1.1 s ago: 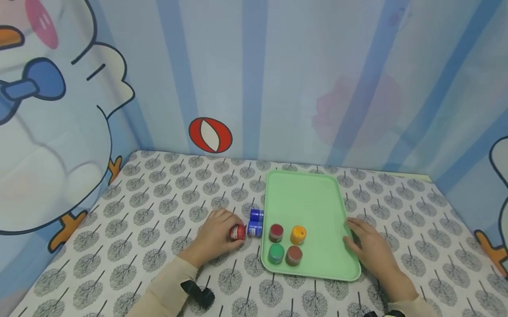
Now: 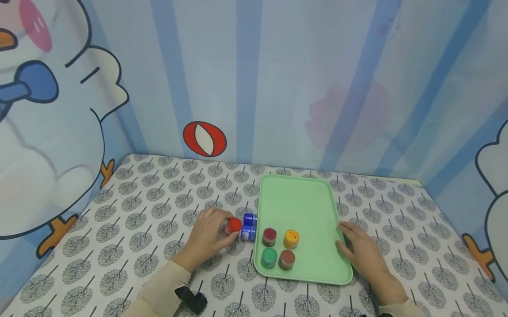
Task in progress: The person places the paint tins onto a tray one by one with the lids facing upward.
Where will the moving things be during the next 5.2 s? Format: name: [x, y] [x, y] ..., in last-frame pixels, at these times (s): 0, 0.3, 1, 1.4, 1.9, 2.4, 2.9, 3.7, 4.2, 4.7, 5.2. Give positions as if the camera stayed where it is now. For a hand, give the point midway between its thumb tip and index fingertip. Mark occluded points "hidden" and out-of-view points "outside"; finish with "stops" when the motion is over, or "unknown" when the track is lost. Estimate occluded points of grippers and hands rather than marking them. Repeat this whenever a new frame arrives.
bright red paint tin: [233, 226] [237, 223] [252, 216] [261, 216] [277, 218] [282, 219] [285, 221] stops
left hand: [237, 220] [240, 216] [255, 210] [263, 210] [277, 212] [283, 213] [286, 215] [284, 210] [270, 208] [261, 215] [256, 224]

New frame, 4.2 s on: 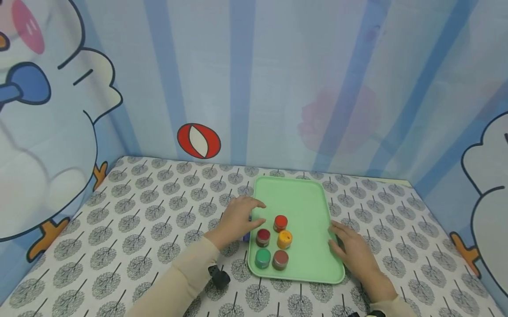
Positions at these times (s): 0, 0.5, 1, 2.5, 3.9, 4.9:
blue paint tin: [247, 237] [247, 237] [243, 231] [244, 225] [261, 217] [263, 219]
left hand: [264, 209] [256, 215] [250, 225] [250, 219] [264, 212] [262, 212]

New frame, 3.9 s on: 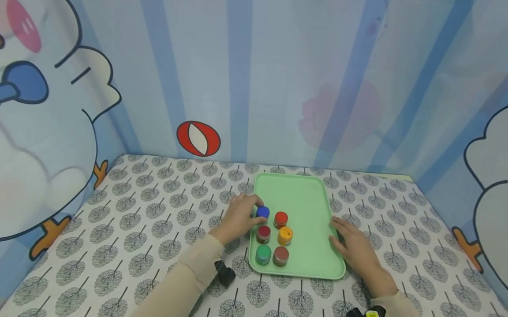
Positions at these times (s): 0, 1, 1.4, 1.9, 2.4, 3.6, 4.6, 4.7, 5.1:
dark blue paint tin: [247, 217] [247, 217] [247, 217] [247, 217] [245, 219] [244, 219] [247, 207] [249, 206] [251, 200]
left hand: [264, 209] [263, 210] [258, 208] [252, 210] [248, 212] [247, 215] [251, 203] [252, 202] [256, 196]

